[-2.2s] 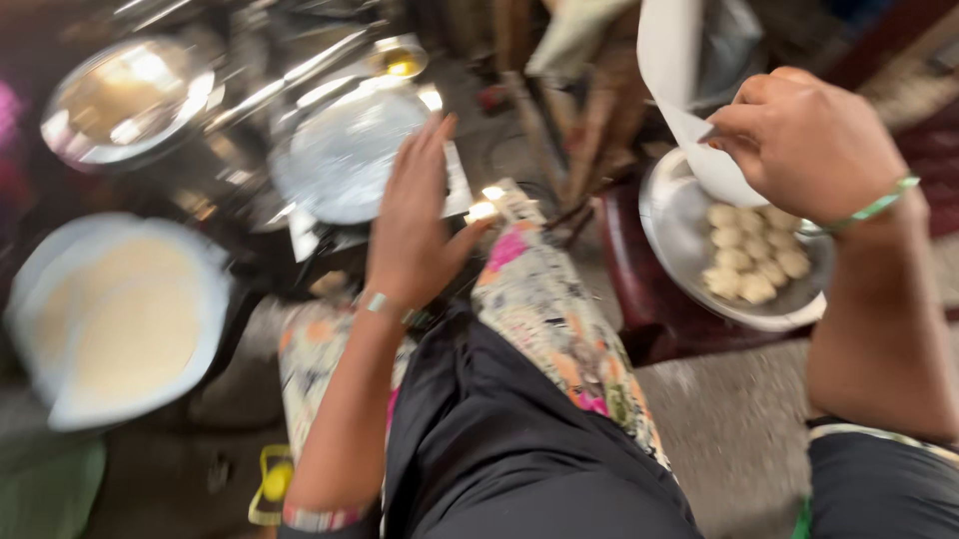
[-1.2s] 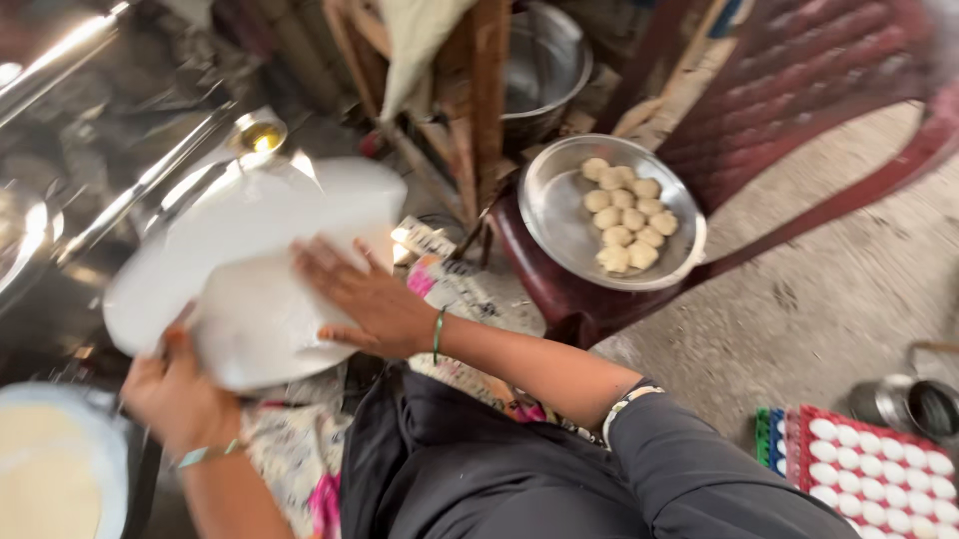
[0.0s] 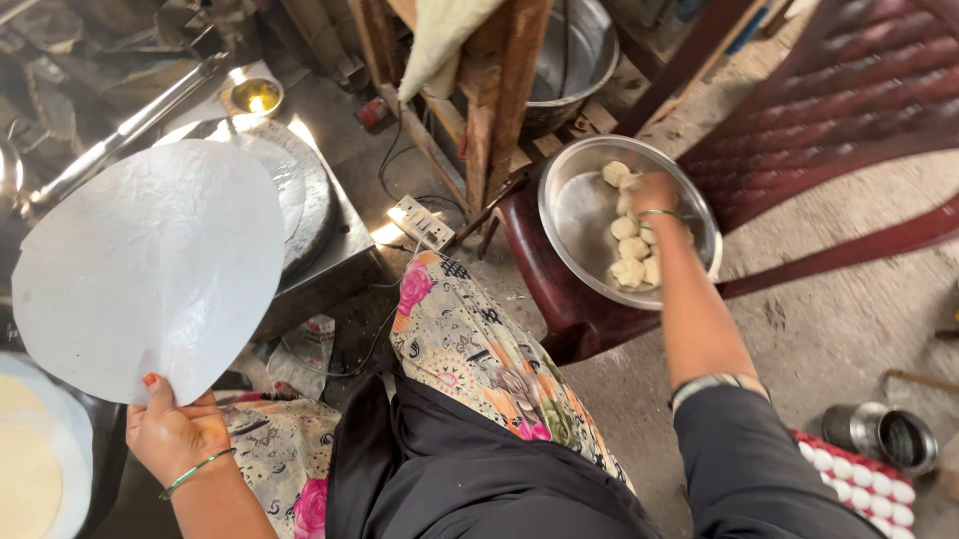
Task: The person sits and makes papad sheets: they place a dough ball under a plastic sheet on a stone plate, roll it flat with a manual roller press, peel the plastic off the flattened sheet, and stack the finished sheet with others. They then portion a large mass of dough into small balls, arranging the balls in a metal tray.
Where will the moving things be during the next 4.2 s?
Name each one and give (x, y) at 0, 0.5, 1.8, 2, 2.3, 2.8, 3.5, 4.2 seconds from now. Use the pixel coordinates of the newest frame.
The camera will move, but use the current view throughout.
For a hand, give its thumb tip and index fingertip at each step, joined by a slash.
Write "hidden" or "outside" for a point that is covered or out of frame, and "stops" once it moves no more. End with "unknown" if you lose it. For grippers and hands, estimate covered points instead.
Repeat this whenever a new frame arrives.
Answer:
round translucent plastic sheet: (147, 269) (146, 226) (112, 209) (110, 207) (107, 205) (125, 208) (117, 230) (229, 198)
piece of papad dough: (631, 183) (453, 195) hidden hidden (241, 188) (237, 186) stops
left hand: (152, 377)/(145, 360) (163, 296)/(166, 292) (125, 289)/(128, 282) (121, 288)/(124, 280) (120, 286)/(126, 277) (131, 285)/(133, 275) (139, 290)/(138, 287) (233, 246)/(239, 209)
right hand: (622, 177)/(623, 178) (440, 201)/(430, 191) (172, 189)/(187, 177) (183, 211)/(190, 191) (204, 215)/(204, 192) (206, 210)/(224, 185) (193, 214)/(193, 190) (321, 189)/(311, 210)

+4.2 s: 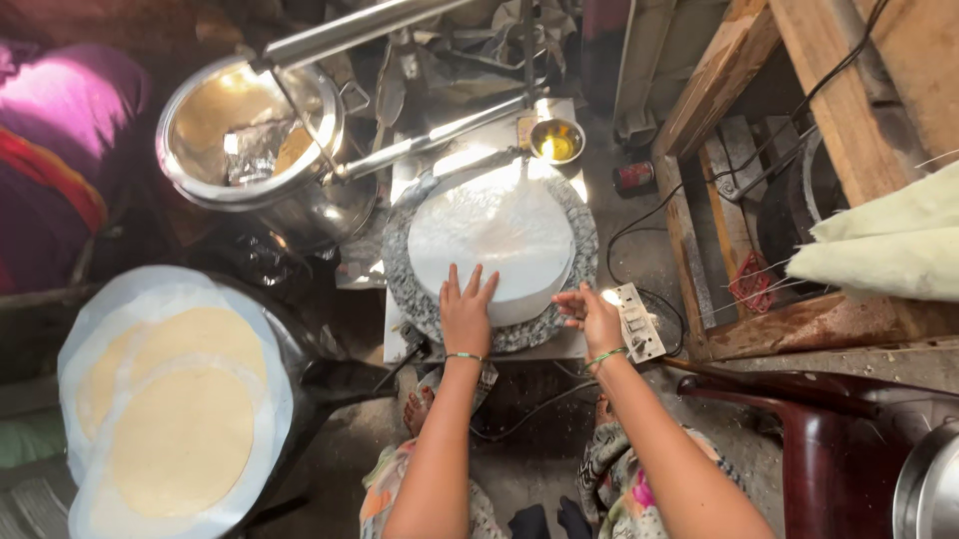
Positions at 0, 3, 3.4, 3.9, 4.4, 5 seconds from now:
steel roller press arm: (375, 30) (419, 78) (503, 182) (495, 251) stops
left hand: (471, 299)/(496, 267) outside (383, 250)/(376, 273) (521, 445)/(494, 418) (538, 457)/(501, 420) (528, 458)/(495, 427)
right hand: (584, 282)/(561, 297) (555, 270)/(542, 283) (700, 289)/(691, 297) (740, 357)/(795, 322) (751, 361)/(776, 346) (738, 374)/(744, 367)

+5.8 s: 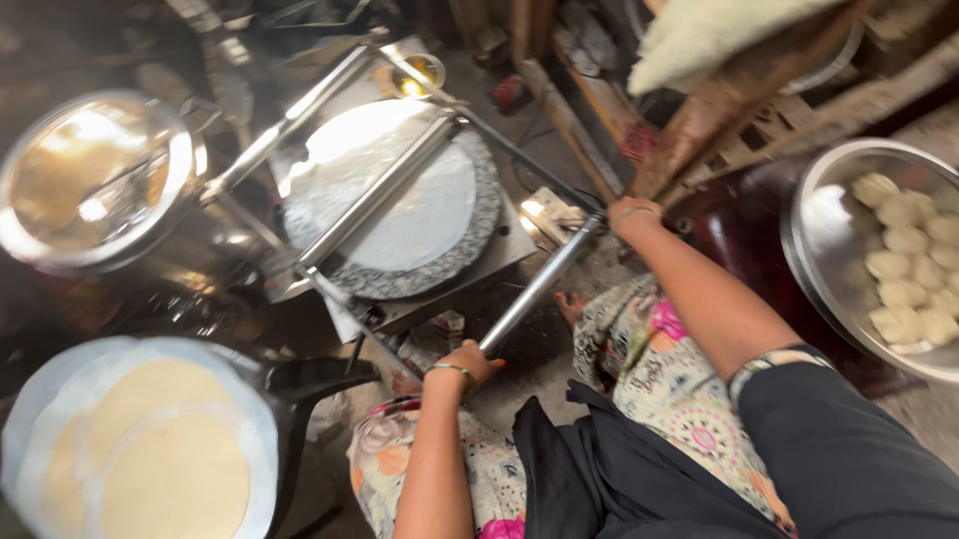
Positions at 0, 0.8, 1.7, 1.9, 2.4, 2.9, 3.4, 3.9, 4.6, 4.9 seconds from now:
dark metal lever rod: (614, 217) (613, 213) (618, 216) (607, 219) (613, 222) (617, 220) (618, 218) (617, 220) (622, 221) (640, 220)
left hand: (510, 359)/(469, 351) (511, 357)/(474, 350) (486, 359)/(472, 350) (499, 346)/(470, 352) (495, 346)/(465, 352) (494, 346)/(466, 354) (501, 344)/(469, 354) stops
right hand: (615, 215)/(616, 209) (623, 222)/(625, 216) (623, 229)/(634, 221) (621, 232)/(623, 222) (625, 229)/(629, 225) (630, 227)/(636, 233) (639, 216)/(642, 223) (641, 222)/(642, 211) (639, 215)/(640, 208) (661, 197)/(664, 192)

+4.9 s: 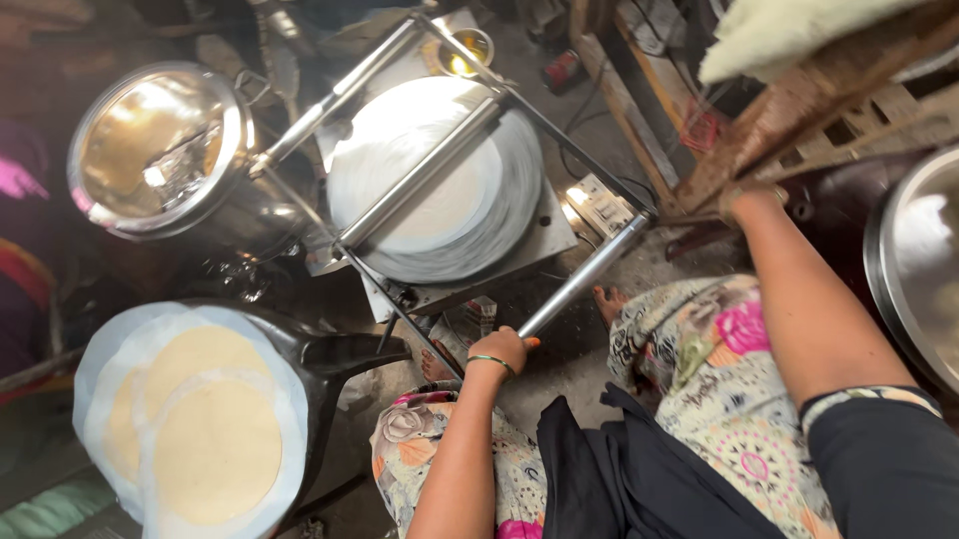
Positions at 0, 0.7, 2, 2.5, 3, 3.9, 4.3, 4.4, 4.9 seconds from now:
round translucent plastic sheet: (420, 169) (420, 169) (420, 169) (420, 169) (420, 179) (352, 210) (291, 255) (272, 258) (231, 237)
piece of papad dough: (429, 180) (429, 180) (429, 180) (429, 180) (429, 180) (429, 180) (455, 188) stops
steel roller press arm: (421, 172) (415, 171) hidden hidden (276, 64) (284, 83) stops
dark metal lever rod: (697, 219) (700, 206) (723, 203) stops
right hand: (724, 195)/(728, 189) (727, 202)/(743, 180) (502, 188)/(520, 158) (503, 206)/(525, 193) (505, 197)/(510, 189) (429, 267)/(430, 258) (508, 183)/(533, 170) (504, 183)/(527, 176) (504, 173)/(527, 168)

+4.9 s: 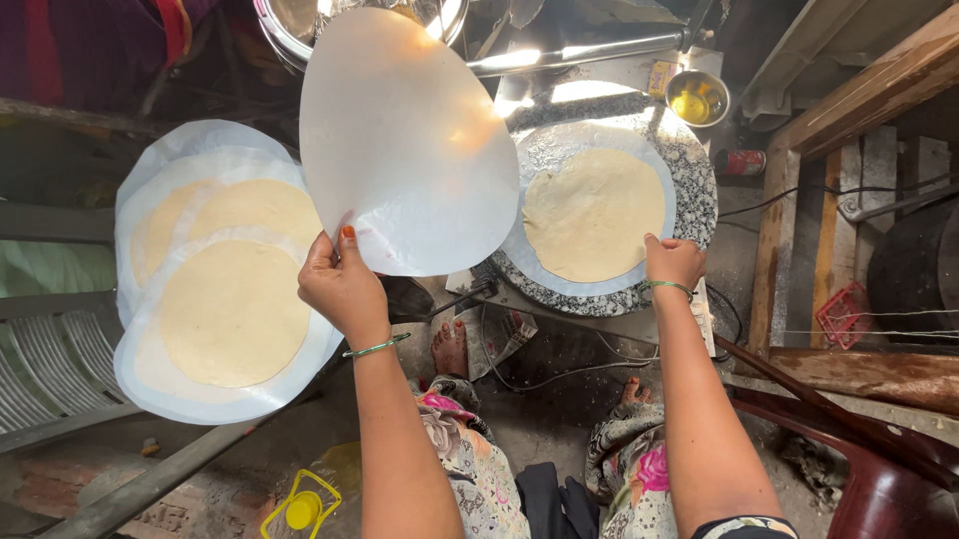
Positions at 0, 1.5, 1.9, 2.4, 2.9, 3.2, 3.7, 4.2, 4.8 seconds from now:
round translucent plastic sheet: (408, 147) (448, 131) (425, 130) (426, 132) (394, 136) (417, 170) (412, 124) (458, 89) (484, 38)
round translucent plastic sheet: (587, 210) (592, 213) (588, 209) (584, 208) (582, 219) (568, 204) (627, 178) (401, 211) (231, 283)
piece of papad dough: (593, 214) (599, 211) (596, 214) (594, 215) (585, 219) (580, 213) (625, 183) (412, 212) (232, 285)
left hand: (347, 229)/(352, 233) (397, 211)/(408, 224) (386, 217)/(398, 227) (384, 216)/(396, 218) (372, 226)/(361, 220) (384, 217)/(376, 211) (376, 218)/(378, 219) (400, 181)/(427, 188) (394, 177)/(407, 171)
right hand: (645, 233)/(665, 242) (590, 231)/(588, 212) (663, 227)/(673, 238) (651, 230)/(680, 233) (647, 219)/(678, 223) (645, 217)/(638, 219) (704, 215)/(697, 226) (536, 176)/(523, 152) (496, 288)/(492, 289)

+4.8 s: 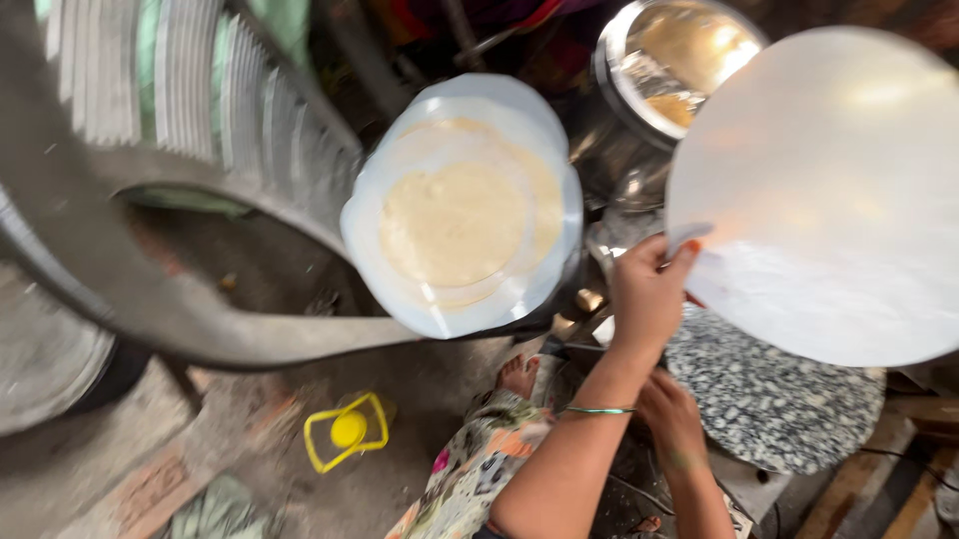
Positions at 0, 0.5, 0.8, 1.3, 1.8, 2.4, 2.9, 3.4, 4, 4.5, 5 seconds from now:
round translucent plastic sheet: (832, 195) (774, 333) (725, 352) (708, 336) (706, 320) (729, 318) (729, 318) (729, 318) hidden hidden hidden
metal tray of dough balls: outside outside outside outside outside outside outside outside (767, 406) (755, 397) (755, 397)
left hand: (698, 246)/(703, 247) (714, 323)/(712, 328) (695, 359)/(690, 357) (675, 346)/(655, 346) (675, 360)/(663, 334) (666, 445)/(670, 419) (633, 476)/(636, 460) (683, 460)/(681, 468) (667, 415)/(668, 427) (651, 440)/(650, 449) (641, 451)/(642, 451)
right hand: (638, 372)/(626, 369) (782, 432)/(741, 419) (767, 433)/(730, 431) (740, 421)/(735, 427) (833, 465)/(847, 479) outside outside outside (777, 478)/(761, 471) outside outside

